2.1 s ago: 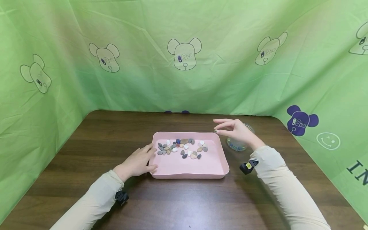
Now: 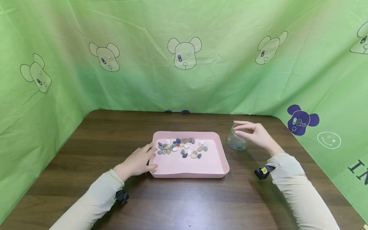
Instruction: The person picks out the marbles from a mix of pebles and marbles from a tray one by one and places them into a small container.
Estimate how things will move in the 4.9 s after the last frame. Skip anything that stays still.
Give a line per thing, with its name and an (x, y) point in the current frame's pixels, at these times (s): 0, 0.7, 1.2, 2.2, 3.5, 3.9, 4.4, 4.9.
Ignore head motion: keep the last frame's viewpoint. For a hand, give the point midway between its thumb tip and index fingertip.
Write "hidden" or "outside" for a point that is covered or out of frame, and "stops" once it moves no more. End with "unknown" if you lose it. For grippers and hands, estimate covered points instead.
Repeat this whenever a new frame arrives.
right hand: (244, 131) (249, 131) (250, 131) (249, 133) (218, 128) (208, 130) (198, 133) (191, 138)

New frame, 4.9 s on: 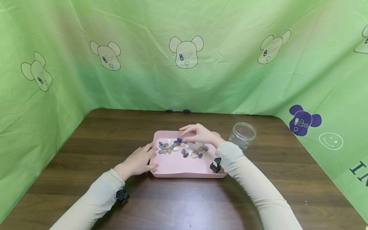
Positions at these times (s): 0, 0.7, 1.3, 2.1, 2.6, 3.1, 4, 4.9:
red-orange glass marble: (179, 144) (179, 144) (179, 144) (178, 145) (180, 142) (183, 138) (190, 133) (200, 132)
right hand: (192, 138) (189, 143) (188, 144) (189, 145) (190, 141) (193, 138) (199, 134) (210, 132)

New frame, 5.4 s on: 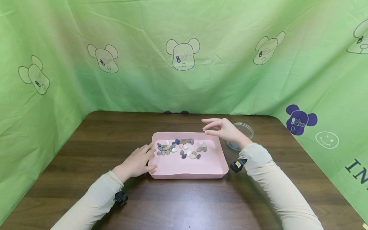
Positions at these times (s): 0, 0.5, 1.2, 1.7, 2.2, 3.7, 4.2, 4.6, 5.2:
red-orange glass marble: (204, 132) (209, 131) (220, 130) (228, 129) (234, 130) (240, 131) (240, 133) hidden hidden
right hand: (214, 132) (220, 131) (230, 130) (238, 129) (245, 129) (250, 131) (249, 132) (249, 132) (235, 128)

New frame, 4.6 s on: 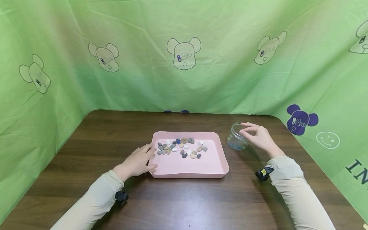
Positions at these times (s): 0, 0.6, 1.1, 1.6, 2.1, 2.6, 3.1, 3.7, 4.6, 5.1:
right hand: (250, 131) (236, 127) (220, 128) (209, 129) (199, 133) (193, 136) (190, 140) (188, 142) (188, 144) (187, 145)

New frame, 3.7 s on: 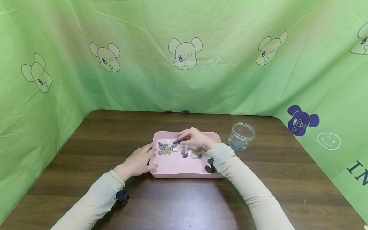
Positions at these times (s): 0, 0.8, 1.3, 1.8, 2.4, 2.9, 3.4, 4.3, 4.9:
blue glass marble: (179, 142) (179, 143) (178, 144) (177, 143) (177, 140) (179, 139) (183, 137) (192, 135) (198, 134)
right hand: (189, 142) (189, 144) (187, 145) (187, 145) (188, 142) (190, 140) (194, 138) (202, 135) (209, 134)

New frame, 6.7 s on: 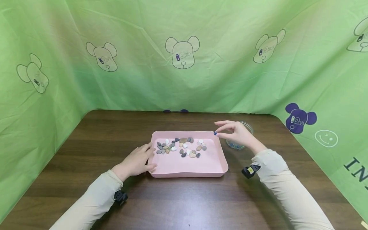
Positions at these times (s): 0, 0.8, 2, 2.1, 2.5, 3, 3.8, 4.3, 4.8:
blue glass marble: (215, 134) (225, 130) (240, 128) (241, 128) (243, 129) (245, 129) (249, 128) (250, 128) hidden
right hand: (226, 134) (235, 131) (252, 129) (253, 129) (254, 129) (256, 129) (259, 128) (261, 128) (260, 125)

